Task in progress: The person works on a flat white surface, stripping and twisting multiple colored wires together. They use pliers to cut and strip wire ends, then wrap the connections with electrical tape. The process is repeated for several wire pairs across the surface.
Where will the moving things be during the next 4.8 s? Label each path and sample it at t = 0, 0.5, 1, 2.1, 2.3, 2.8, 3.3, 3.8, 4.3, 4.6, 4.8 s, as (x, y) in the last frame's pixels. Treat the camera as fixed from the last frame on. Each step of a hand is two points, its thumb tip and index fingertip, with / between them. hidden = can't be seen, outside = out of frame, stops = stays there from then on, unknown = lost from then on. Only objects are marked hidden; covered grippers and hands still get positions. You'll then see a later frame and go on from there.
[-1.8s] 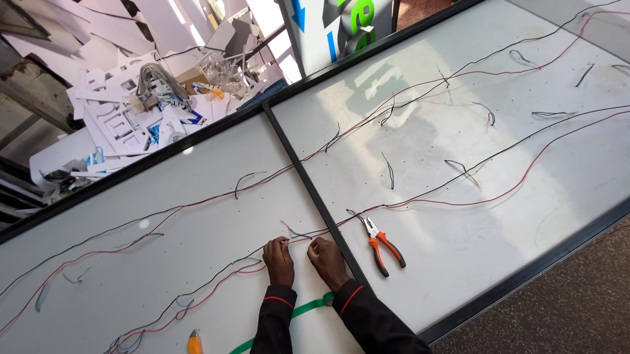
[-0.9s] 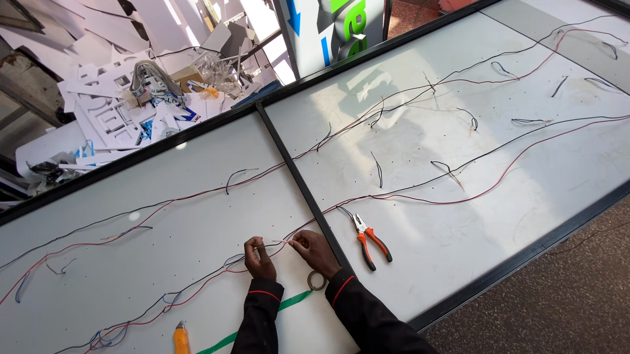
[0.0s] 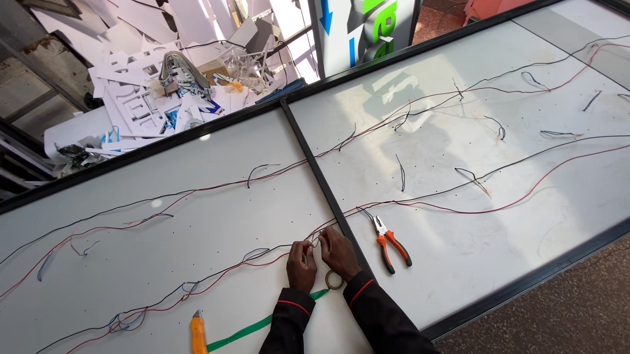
left hand: (310, 246)/(312, 247) (295, 234)/(297, 232) (305, 250)/(305, 250) (305, 251)/(301, 241) (307, 249)/(303, 226) (304, 235)/(304, 236) (303, 232)/(312, 229) (312, 235)/(310, 233) (310, 235)/(307, 237) stops
right hand: (320, 238)/(322, 240) (315, 244)/(331, 255) (290, 272)/(300, 273) (314, 232)/(313, 238) (316, 232)/(314, 239) (314, 230)/(311, 228) (314, 230)/(313, 235) (301, 232)/(303, 230) stops

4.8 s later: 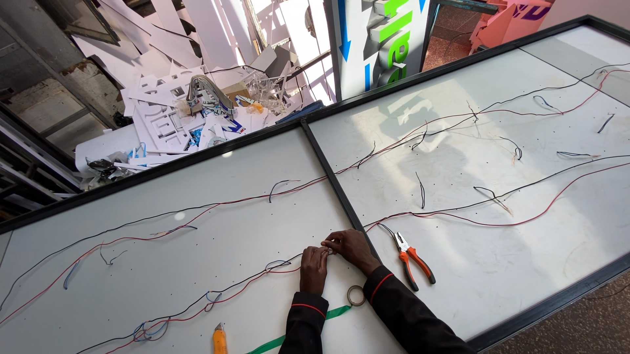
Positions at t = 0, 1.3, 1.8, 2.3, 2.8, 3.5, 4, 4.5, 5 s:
right hand: (320, 242)/(327, 243) (327, 238)/(330, 241) (328, 256)/(331, 254) (327, 242)/(330, 247) (328, 242)/(331, 244) (328, 245)/(328, 247) (328, 245)/(327, 248) (325, 253)/(327, 255) (330, 253)/(333, 256)

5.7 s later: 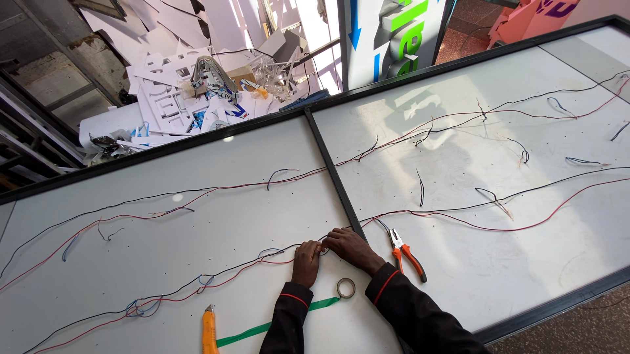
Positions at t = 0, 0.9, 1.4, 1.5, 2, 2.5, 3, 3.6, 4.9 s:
left hand: (320, 243)/(323, 250) (314, 248)/(321, 245) (316, 241)/(320, 245) (316, 241)/(319, 245) (317, 247)/(320, 247) (315, 243)/(317, 245) (317, 246)/(318, 247) (314, 245)/(320, 244) (305, 252)/(310, 240)

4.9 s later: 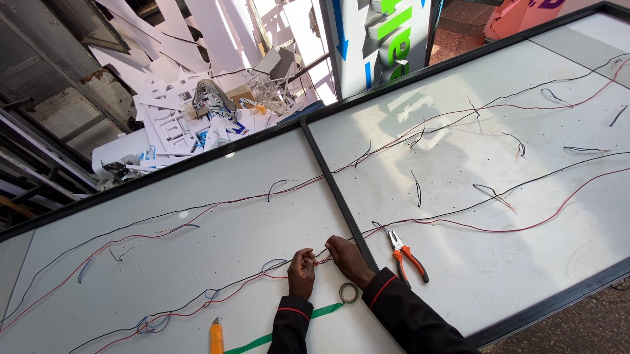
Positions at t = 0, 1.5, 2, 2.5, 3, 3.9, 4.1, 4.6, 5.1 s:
left hand: (309, 262)/(313, 250) (312, 252)/(314, 251) (317, 243)/(321, 248) (323, 250)/(321, 252) stops
right hand: (326, 244)/(329, 249) (325, 248)/(328, 250) (321, 254)/(321, 254) (317, 246)/(321, 244) (319, 250)/(322, 249) (319, 239)/(325, 224) (319, 247)/(325, 238) (319, 248)/(319, 247) (320, 245)/(320, 245)

